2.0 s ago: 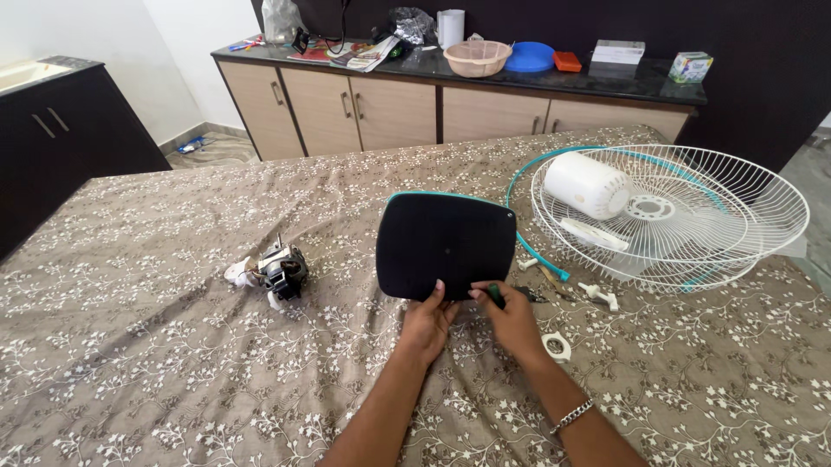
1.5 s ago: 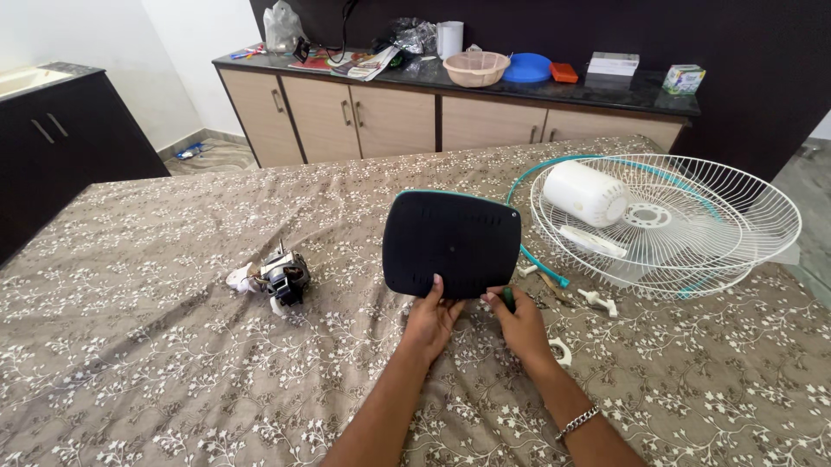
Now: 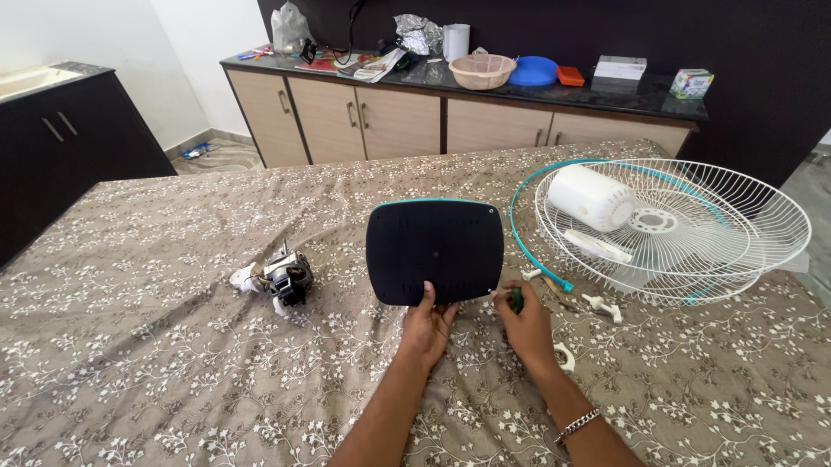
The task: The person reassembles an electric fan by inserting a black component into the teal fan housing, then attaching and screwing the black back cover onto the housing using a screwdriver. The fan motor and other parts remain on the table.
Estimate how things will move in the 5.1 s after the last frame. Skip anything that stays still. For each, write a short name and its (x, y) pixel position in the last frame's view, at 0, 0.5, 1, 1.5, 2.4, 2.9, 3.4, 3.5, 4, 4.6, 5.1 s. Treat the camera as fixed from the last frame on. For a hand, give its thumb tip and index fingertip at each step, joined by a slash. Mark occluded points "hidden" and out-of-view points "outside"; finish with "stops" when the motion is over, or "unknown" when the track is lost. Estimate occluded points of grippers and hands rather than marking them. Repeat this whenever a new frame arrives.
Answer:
green-handled screwdriver: (515, 300) (504, 303) (504, 301) (504, 302) (526, 285) (525, 290) (524, 291) (520, 294) (510, 296) (507, 299) (498, 300)
right hand: (495, 293)/(500, 288) (491, 300)/(495, 291) (489, 301)/(501, 289) (488, 300)/(503, 292) (512, 288)/(510, 281) (510, 293)/(517, 290) (510, 293)/(516, 288) (506, 296)/(512, 290) (498, 301)/(506, 287) (495, 308)/(490, 294) (490, 312)/(488, 296)

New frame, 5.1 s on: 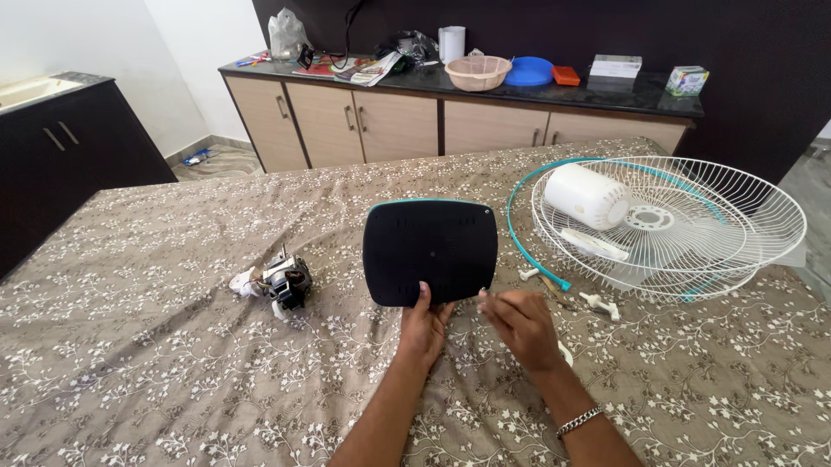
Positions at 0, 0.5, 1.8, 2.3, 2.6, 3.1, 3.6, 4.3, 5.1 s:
teal fan base with black cover: (430, 253) (423, 254) (430, 254) (428, 254) (428, 254) (428, 253) (426, 254) (447, 254) (458, 250)
green-handled screwdriver: (495, 300) (491, 301) (482, 305) (477, 305) (486, 310) (490, 307) (486, 303) (540, 285) (580, 311)
left hand: (424, 282)/(422, 274) (407, 282)/(426, 276) (413, 282)/(433, 278) (411, 281)/(433, 277) (412, 282)/(432, 277) (413, 280)/(434, 276) (411, 281)/(431, 276) (403, 283)/(436, 281) (412, 281)/(413, 275)
right hand: (487, 311)/(485, 295) (482, 315)/(479, 302) (478, 320)/(468, 310) (474, 319)/(464, 312) (476, 318)/(469, 313) (479, 317)/(473, 307) (479, 314)/(490, 305) (508, 284)/(522, 281) (554, 329)/(575, 332)

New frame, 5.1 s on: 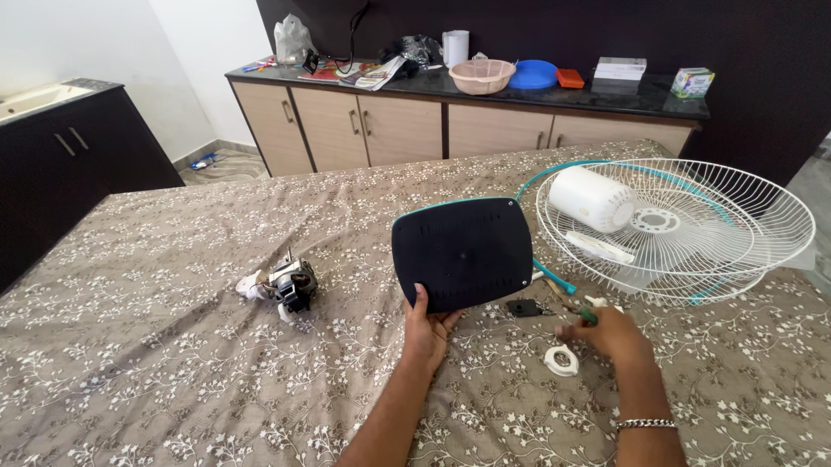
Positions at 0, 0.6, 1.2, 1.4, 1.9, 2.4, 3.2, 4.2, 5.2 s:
teal fan base with black cover: (462, 254) (460, 255) (461, 255) (460, 253) (478, 269) (473, 267) (454, 250) (458, 247) (459, 246)
green-handled screwdriver: (586, 315) (556, 309) (548, 317) (537, 318) (518, 319) (506, 324) (479, 320) (474, 311) (463, 323)
left hand: (417, 285)/(418, 279) (414, 284)/(417, 277) (415, 284)/(417, 277) (415, 284)/(418, 276) (430, 283)/(436, 280) (433, 288)/(419, 280) (412, 284)/(412, 277) (431, 287)/(421, 278) (433, 289)/(422, 277)
right hand: (559, 333)/(581, 336) (541, 322)/(549, 319) (533, 337)/(538, 329) (527, 338)/(529, 333) (515, 338)/(519, 326) (512, 336)/(513, 328) (463, 330)/(467, 323) (460, 316)/(463, 317) (453, 323)/(452, 309)

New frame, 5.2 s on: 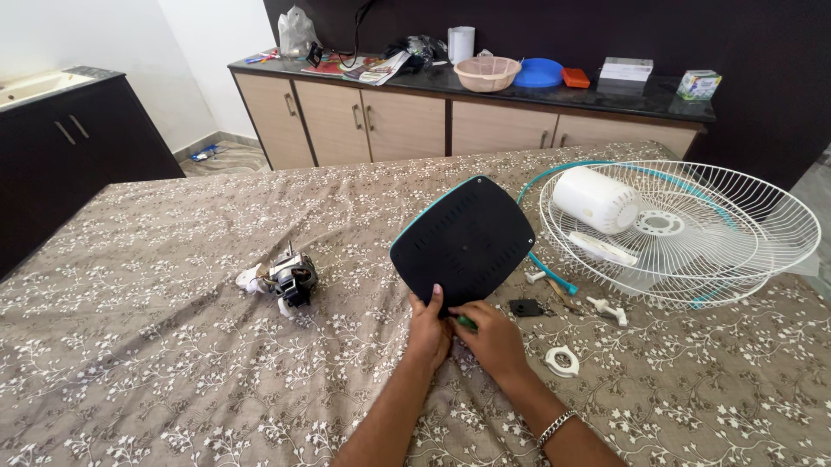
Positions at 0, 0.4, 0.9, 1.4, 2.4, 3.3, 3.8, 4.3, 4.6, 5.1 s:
green-handled screwdriver: (465, 322) (464, 318) (476, 305) (486, 301) (475, 313) (459, 316) (458, 322) stops
right hand: (455, 322)/(454, 307) (454, 322)/(461, 306) (471, 300)/(472, 304) (478, 306)/(477, 297) (465, 320)/(473, 309) (459, 332)/(450, 317) (456, 340)/(449, 324) (460, 341)/(446, 319) (449, 340)/(437, 331) (451, 340)/(444, 327)

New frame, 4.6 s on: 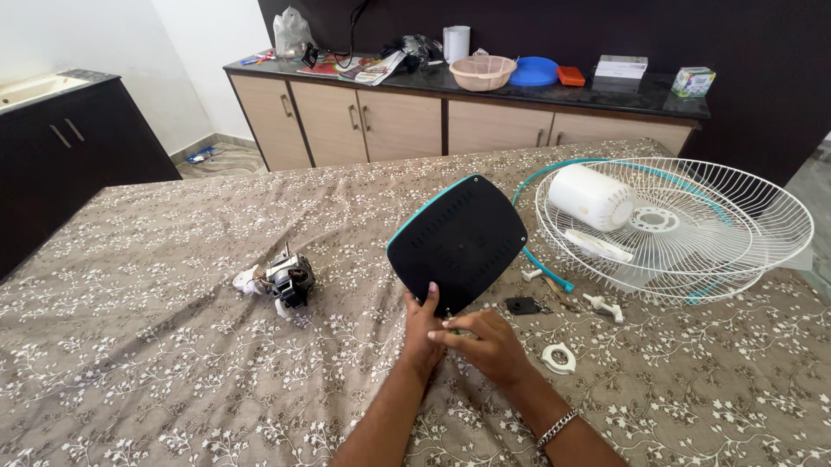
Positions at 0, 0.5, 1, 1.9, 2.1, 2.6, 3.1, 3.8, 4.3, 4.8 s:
green-handled screwdriver: (456, 328) (455, 325) (449, 319) (454, 327) (449, 321) (450, 322) (453, 324) (465, 322) (546, 303) (542, 317)
right hand: (445, 337)/(433, 329) (447, 337)/(439, 325) (453, 339)/(442, 323) (446, 339)/(438, 329) (451, 340)/(442, 322) (450, 338)/(442, 318) (451, 335)/(442, 325) (453, 326)/(458, 317) (524, 310)/(533, 309) (534, 328)/(532, 324)

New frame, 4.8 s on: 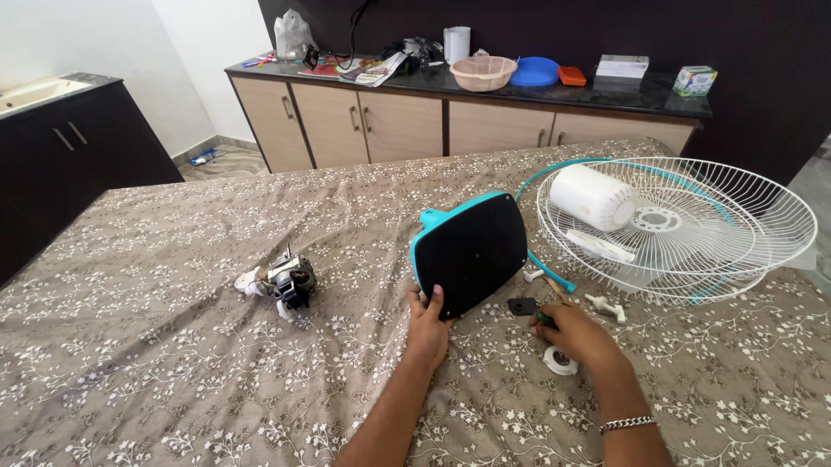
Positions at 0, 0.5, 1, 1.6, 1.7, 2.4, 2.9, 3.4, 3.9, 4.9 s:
green-handled screwdriver: (545, 319) (534, 310) (522, 311) (459, 277) (459, 271) (442, 256) (454, 255) (463, 280) (464, 271) (445, 288)
left hand: (435, 286)/(426, 280) (438, 290)/(431, 284) (428, 291)/(418, 282) (422, 263)/(414, 240) (420, 263)/(412, 238) (416, 270)/(412, 238) (427, 267)/(415, 242) (430, 256)/(427, 249) (431, 261)/(420, 242) (423, 259)/(419, 245)
right hand: (537, 331)/(535, 327) (520, 315)/(524, 311) (501, 314)/(505, 308) (443, 280)/(440, 275) (442, 272)/(442, 271) (423, 257)/(422, 256) (437, 251)/(437, 257) (475, 271)/(466, 282) (460, 277)/(460, 263) (447, 294)/(439, 281)

